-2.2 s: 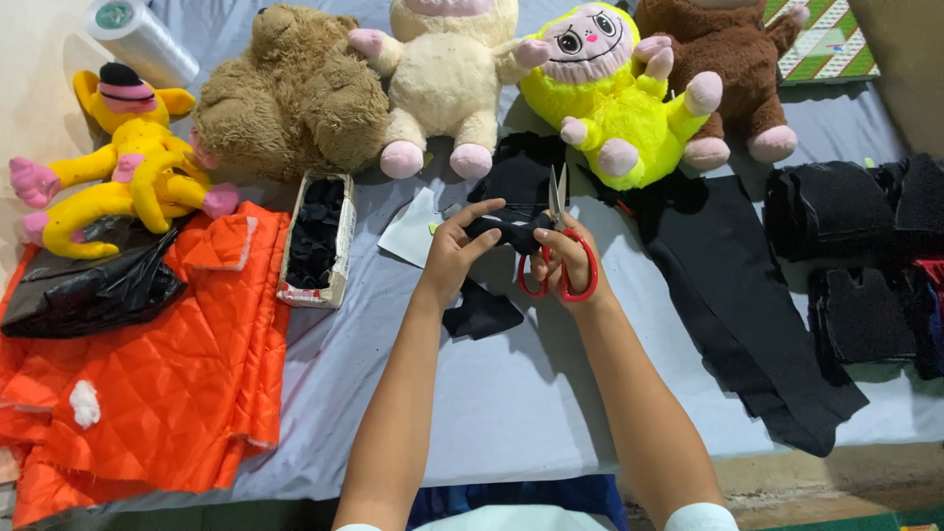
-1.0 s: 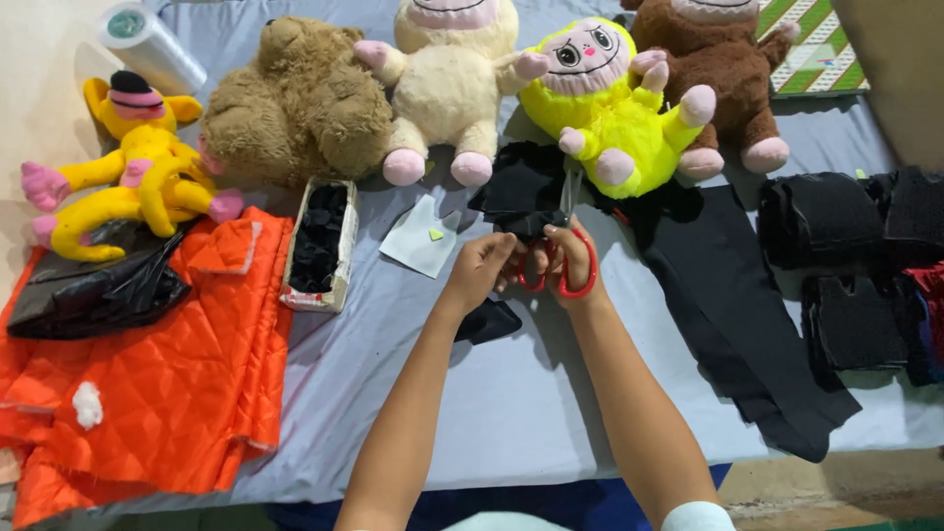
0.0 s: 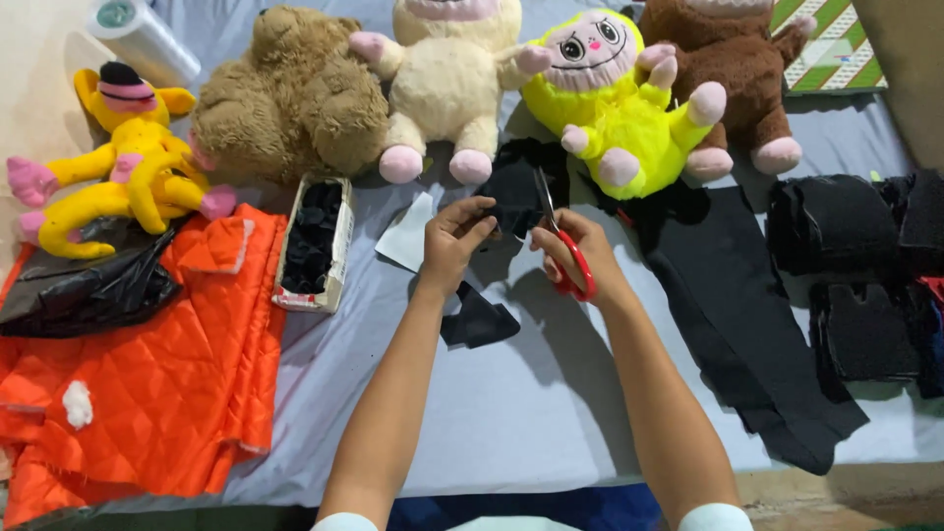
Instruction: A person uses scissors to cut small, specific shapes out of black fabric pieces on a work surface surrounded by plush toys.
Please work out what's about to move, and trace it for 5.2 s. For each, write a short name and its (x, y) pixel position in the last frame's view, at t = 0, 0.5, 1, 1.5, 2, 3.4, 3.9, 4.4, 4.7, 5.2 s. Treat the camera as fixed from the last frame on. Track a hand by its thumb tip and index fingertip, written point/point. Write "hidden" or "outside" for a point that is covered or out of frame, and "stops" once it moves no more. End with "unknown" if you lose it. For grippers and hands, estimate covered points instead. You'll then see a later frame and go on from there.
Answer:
red-handled scissors: (559, 236) (539, 266) (524, 275) (523, 269) (524, 267) (528, 270) (529, 272) (532, 277) (531, 284) (538, 293)
small black fabric piece: (512, 199) (507, 204) (500, 204) (499, 208) (496, 211) (493, 208) (505, 230) (510, 239) (509, 254) (508, 263)
left hand: (492, 216)/(490, 200) (479, 209)/(476, 186) (478, 216)/(469, 186) (485, 224)/(475, 189) (491, 235)/(485, 196) (480, 236)/(473, 194) (496, 255)/(497, 208) (496, 269)/(502, 221) (490, 278)/(502, 234) (483, 286)/(499, 245)
right hand: (535, 229)/(538, 234) (513, 270)/(520, 281) (501, 280)/(500, 288) (498, 273)/(502, 282) (499, 275)/(503, 281) (504, 279)/(515, 293) (505, 280)/(518, 298) (508, 289)/(514, 298) (510, 301)/(517, 311) (517, 314)/(528, 324)

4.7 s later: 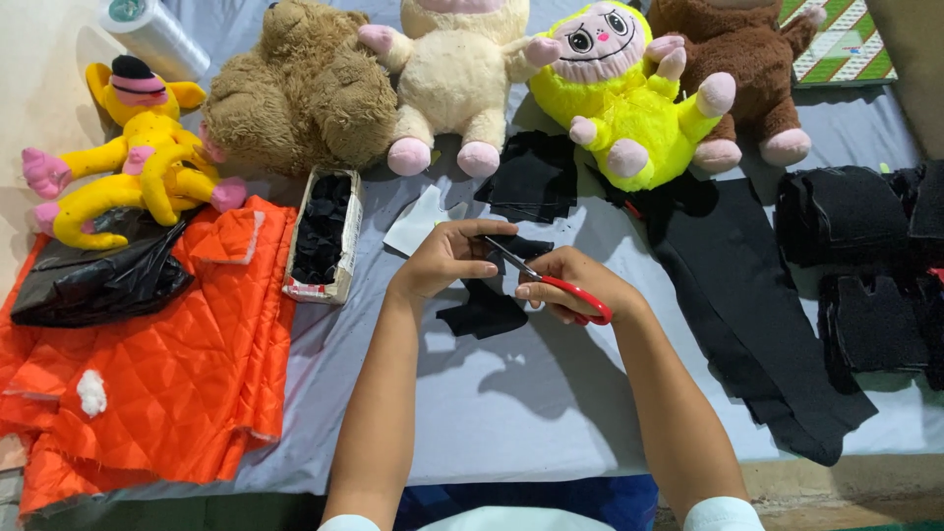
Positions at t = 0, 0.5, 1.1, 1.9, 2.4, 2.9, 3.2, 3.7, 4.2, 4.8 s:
red-handled scissors: (540, 277) (547, 286) (562, 282) (570, 231) (541, 248) (559, 235) (554, 237) (546, 245) (546, 245) (536, 242)
small black fabric piece: (518, 248) (516, 256) (511, 237) (535, 239) (509, 257) (510, 235) (500, 225) (496, 248) (494, 241) (489, 232)
left hand: (499, 271)/(511, 227) (491, 280)/(507, 239) (483, 269)/(497, 219) (363, 204)/(364, 186) (489, 202)/(513, 277) (480, 216)/(474, 258) (461, 210)/(480, 199) (472, 219)/(471, 197) (489, 221)/(492, 195) (495, 219)/(493, 200)
right hand: (518, 294)/(525, 304) (525, 307)/(537, 316) (547, 305)/(535, 295) (539, 236)/(544, 228) (524, 262)/(515, 241) (533, 242)/(532, 225) (527, 243)/(526, 232) (524, 247)/(521, 245) (526, 237)/(522, 239) (524, 219)/(511, 242)

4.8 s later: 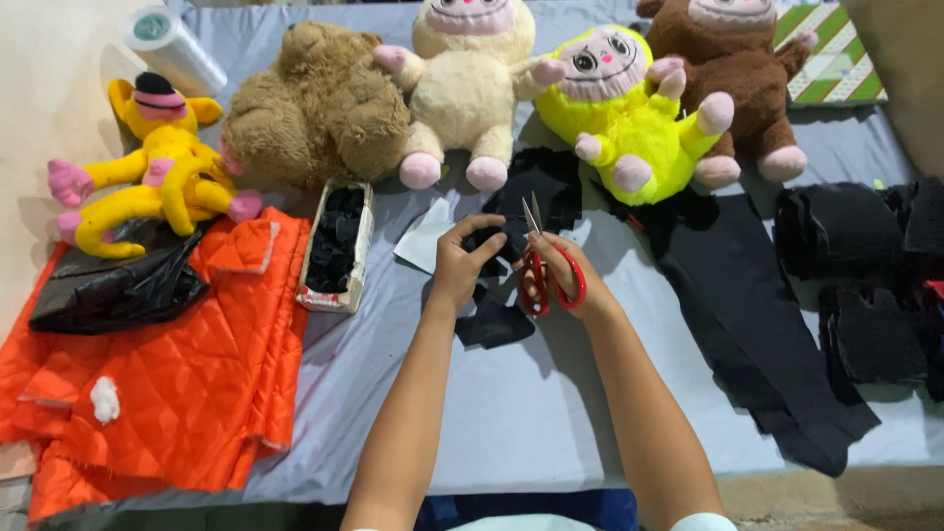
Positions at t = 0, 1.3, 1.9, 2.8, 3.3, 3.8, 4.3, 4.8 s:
red-handled scissors: (543, 254) (533, 266) (535, 276) (535, 278) (535, 278) (535, 278) (539, 276) (562, 241)
small black fabric piece: (497, 243) (469, 227) (479, 221) (483, 224) (483, 223) (480, 223) (479, 222) (514, 240)
left hand: (503, 231)/(501, 213) (484, 220)/(467, 188) (496, 225)/(480, 177) (503, 240)/(491, 187) (504, 240)/(491, 186) (503, 239)/(490, 184) (501, 238)/(486, 182) (530, 258)/(524, 199)
right hand: (531, 231)/(519, 254) (517, 265)/(514, 285) (511, 275)/(512, 295) (512, 277)/(516, 293) (512, 280)/(516, 293) (508, 284)/(513, 293) (511, 279)/(517, 291) (535, 244)/(535, 234)

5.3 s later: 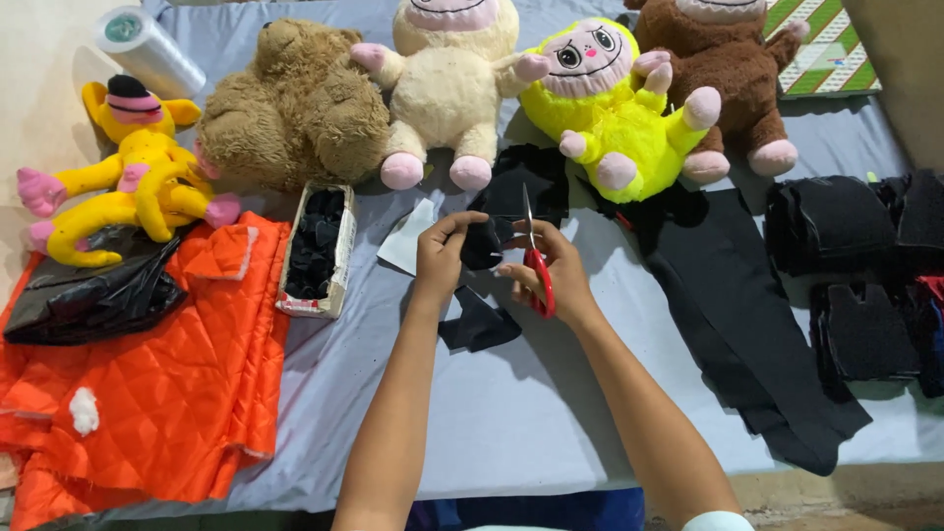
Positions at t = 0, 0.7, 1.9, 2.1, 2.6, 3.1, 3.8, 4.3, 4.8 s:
red-handled scissors: (533, 254) (523, 275) (511, 275) (511, 273) (509, 272) (511, 275) (539, 258) (554, 252) (563, 243)
small black fabric piece: (484, 243) (444, 228) (463, 241) (462, 240) (459, 240) (456, 241) (461, 245) (499, 262) (490, 258)
left hand: (461, 226)/(484, 211) (458, 222)/(442, 190) (481, 249)/(471, 195) (480, 247)/(469, 195) (476, 250)/(465, 194) (476, 253)/(466, 195) (483, 259)/(476, 198) (511, 259)/(515, 217) (480, 234)/(506, 226)
right hand: (502, 268)/(515, 224) (516, 282)/(497, 240) (501, 284)/(487, 243) (501, 285)/(487, 242) (501, 287)/(486, 242) (502, 289)/(486, 245) (518, 260)/(514, 246) (523, 257)/(537, 250) (537, 242)/(539, 246)

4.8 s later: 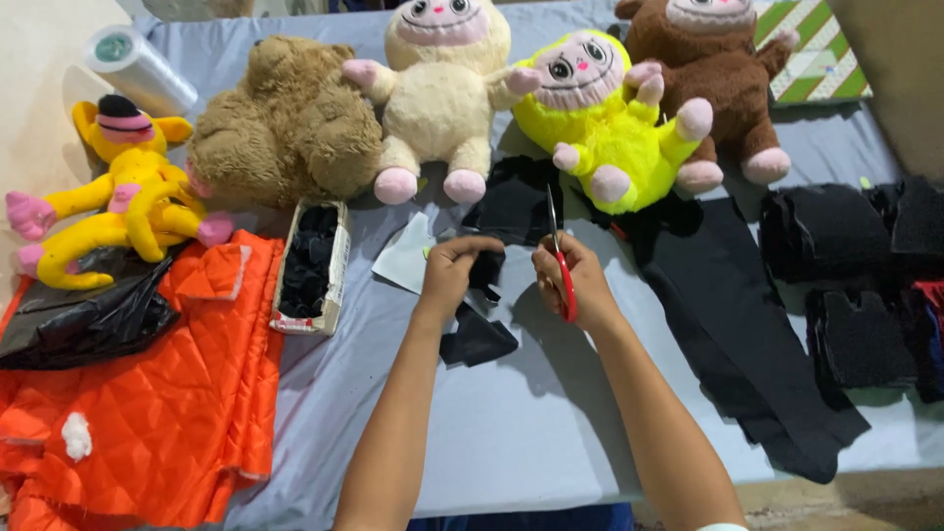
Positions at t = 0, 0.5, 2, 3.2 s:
red-handled scissors: (559, 255) (540, 291) (529, 292) (545, 278)
small black fabric piece: (485, 270) (465, 255) (479, 266) (475, 263)
left hand: (476, 245)/(502, 238) (483, 246)/(474, 216) (497, 278)/(486, 208) (492, 270)/(479, 209)
right hand: (532, 254)/(535, 258) (529, 280)/(518, 312) (503, 284)/(507, 308) (523, 266)/(520, 295)

